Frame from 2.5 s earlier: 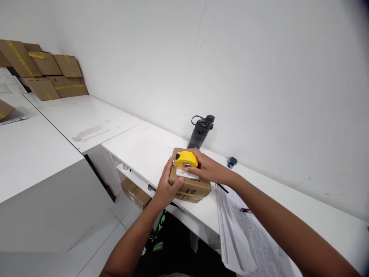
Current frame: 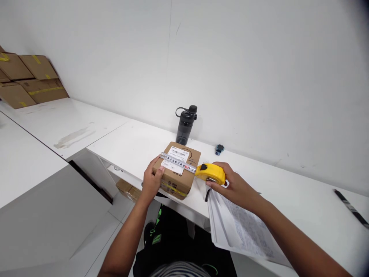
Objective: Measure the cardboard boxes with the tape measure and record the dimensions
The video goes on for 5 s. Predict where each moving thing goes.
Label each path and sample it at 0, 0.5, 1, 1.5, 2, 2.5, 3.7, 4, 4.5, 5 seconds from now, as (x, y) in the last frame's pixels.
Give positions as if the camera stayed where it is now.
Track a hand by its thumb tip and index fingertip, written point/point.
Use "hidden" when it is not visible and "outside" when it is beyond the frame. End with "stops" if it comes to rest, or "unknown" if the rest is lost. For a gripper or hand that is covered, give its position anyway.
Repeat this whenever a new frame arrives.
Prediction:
small cardboard box: (178, 170) (177, 170) (178, 170) (177, 170) (176, 175) (175, 161) stops
yellow tape measure: (212, 174) (211, 173) (211, 174) (211, 173) (179, 158) (205, 168) (235, 178) (231, 175) (236, 178) (234, 178)
red pen: (255, 192) (255, 192) (255, 192) (255, 192) (255, 192) (255, 192) (257, 211) (261, 207) (303, 258) (316, 238)
left hand: (161, 166)/(160, 156) (161, 166)/(160, 156) (161, 166)/(160, 156) (161, 166)/(160, 156) (162, 167)/(160, 157) (182, 200)/(164, 174) (238, 177)/(230, 170) (234, 173)/(227, 168) (239, 180)/(232, 165) (238, 178)/(229, 165)
right hand: (208, 181)/(209, 167) (208, 182)/(209, 167) (208, 182)/(209, 167) (207, 181)/(209, 166) (177, 165)/(177, 151) (198, 185)/(204, 159) (282, 226)/(268, 223) (270, 220)/(264, 214) (274, 231)/(266, 214) (279, 215)/(278, 229)

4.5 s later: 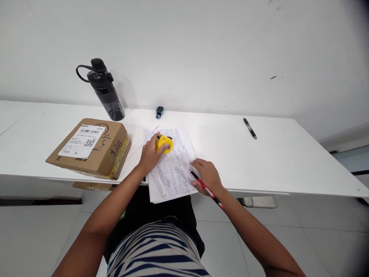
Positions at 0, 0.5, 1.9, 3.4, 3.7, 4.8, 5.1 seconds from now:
yellow tape measure: (165, 144) (164, 144) (165, 144) (164, 149) (164, 183) (120, 154) (118, 163)
red pen: (207, 189) (215, 170) (217, 170) (187, 156) (176, 142) stops
left hand: (166, 145)/(160, 133) (166, 144)/(159, 133) (166, 144)/(160, 134) (166, 153)/(162, 142) (156, 197)/(149, 167) (63, 149)/(70, 154) (51, 144)/(52, 155)
right hand: (190, 179)/(189, 166) (195, 163)/(197, 174) (196, 164)/(205, 175) (194, 162)/(198, 148) (162, 192)/(168, 153) (114, 163)/(124, 139) (111, 179)/(125, 156)

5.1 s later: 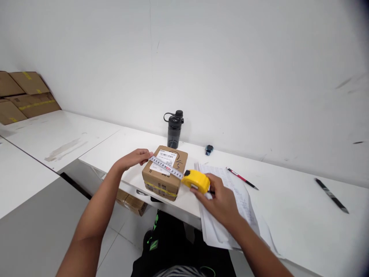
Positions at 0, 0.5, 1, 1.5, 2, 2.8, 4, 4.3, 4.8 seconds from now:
small cardboard box: (165, 173) (165, 173) (165, 173) (165, 173) (165, 173) (166, 172) (171, 167) stops
yellow tape measure: (196, 182) (153, 197) (159, 188) (159, 188) (198, 186) (212, 175) (201, 166) (201, 167) (237, 222)
left hand: (155, 153)/(149, 160) (186, 148)/(181, 150) (186, 152)/(177, 152) (186, 154)/(178, 153) (204, 156)/(192, 153) (157, 182)/(151, 161) (160, 161)/(154, 165) (160, 161)/(154, 166) (215, 225)/(201, 221)
right hand: (193, 192)/(201, 177) (144, 207)/(157, 181) (148, 200)/(161, 175) (148, 200)/(161, 174) (189, 198)/(209, 177) (203, 178)/(215, 167) (204, 173)/(203, 155) (202, 172)/(203, 155) (246, 212)/(248, 204)

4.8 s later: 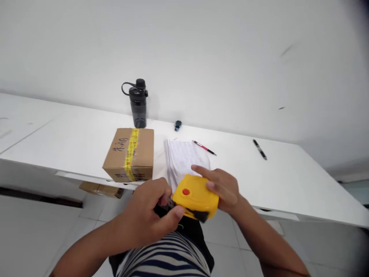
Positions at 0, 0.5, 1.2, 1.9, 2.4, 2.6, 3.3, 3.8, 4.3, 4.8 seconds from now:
yellow tape measure: (195, 198) (202, 182) (207, 178) (212, 175) (209, 170) stops
red pen: (204, 148) (204, 148) (209, 141) (274, 182) (249, 188) (247, 184) (246, 185) (248, 187) stops
left hand: (175, 207)/(161, 207) (212, 185)/(210, 176) unknown
right hand: (204, 185)/(204, 179) (209, 197)/(207, 176) (215, 150)/(218, 145) (259, 158)/(251, 156) (227, 177)/(222, 183) (224, 175)/(224, 186) (223, 177)/(223, 187) (224, 177)/(226, 189) stops

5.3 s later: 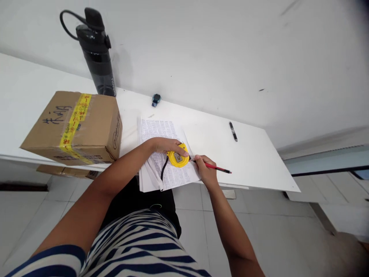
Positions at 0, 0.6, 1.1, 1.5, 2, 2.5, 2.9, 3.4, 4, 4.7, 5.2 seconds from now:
small cardboard box: (75, 129) (75, 129) (75, 129) (75, 129) (75, 129) (75, 129) (75, 129) (75, 129) (75, 129) (60, 138) (82, 159)
yellow tape measure: (178, 155) (147, 170) (72, 138) (126, 120) (109, 120) (124, 123) (105, 171) (73, 170) (102, 135) (114, 129) outside
red pen: (213, 167) (197, 164) (176, 160) (148, 155) stops
left hand: (187, 156)/(186, 158) (155, 212)/(158, 155) (12, 152)/(37, 131) (7, 115)/(6, 129) (29, 121)/(22, 141) (36, 124)/(31, 143) (29, 74)/(41, 93) (84, 102)/(82, 114) (75, 101)/(85, 118) (51, 162)/(30, 99) (43, 175)/(1, 135)
right hand: (195, 156)/(192, 161) (177, 178)/(188, 136) (85, 148)/(75, 123) (126, 132)/(131, 116) (113, 130)/(115, 103) (126, 132)/(127, 104) (78, 193)/(94, 143) (11, 203)/(52, 150) (107, 149)/(104, 117) (113, 139)/(120, 114) (15, 134)/outside

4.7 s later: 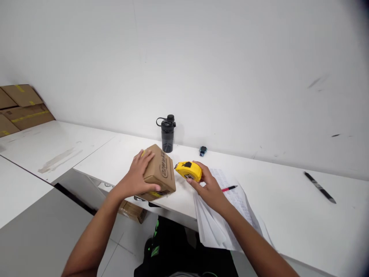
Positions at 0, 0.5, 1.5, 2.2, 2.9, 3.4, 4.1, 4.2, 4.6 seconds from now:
small cardboard box: (157, 174) (163, 190) (167, 177) (169, 177) (170, 177) (170, 177) (169, 183) (167, 184) (166, 169)
yellow tape measure: (189, 171) (148, 167) (196, 172) (200, 175) (199, 175) (198, 176) (164, 165) (156, 163) (181, 173)
left hand: (160, 187)/(156, 154) (154, 194)/(138, 170) (149, 183)/(148, 172) (159, 179)/(156, 166) (159, 178)/(156, 165) (159, 178)/(157, 165) (158, 180)/(147, 162) (158, 180)/(138, 163) (159, 183)/(138, 173)
right hand: (189, 178)/(192, 161) (152, 170)/(142, 158) (202, 179)/(193, 165) (206, 183)/(196, 167) (202, 182)/(195, 168) (201, 184)/(195, 167) (167, 170)/(160, 155) (160, 169)/(153, 154) (181, 186)/(187, 162)

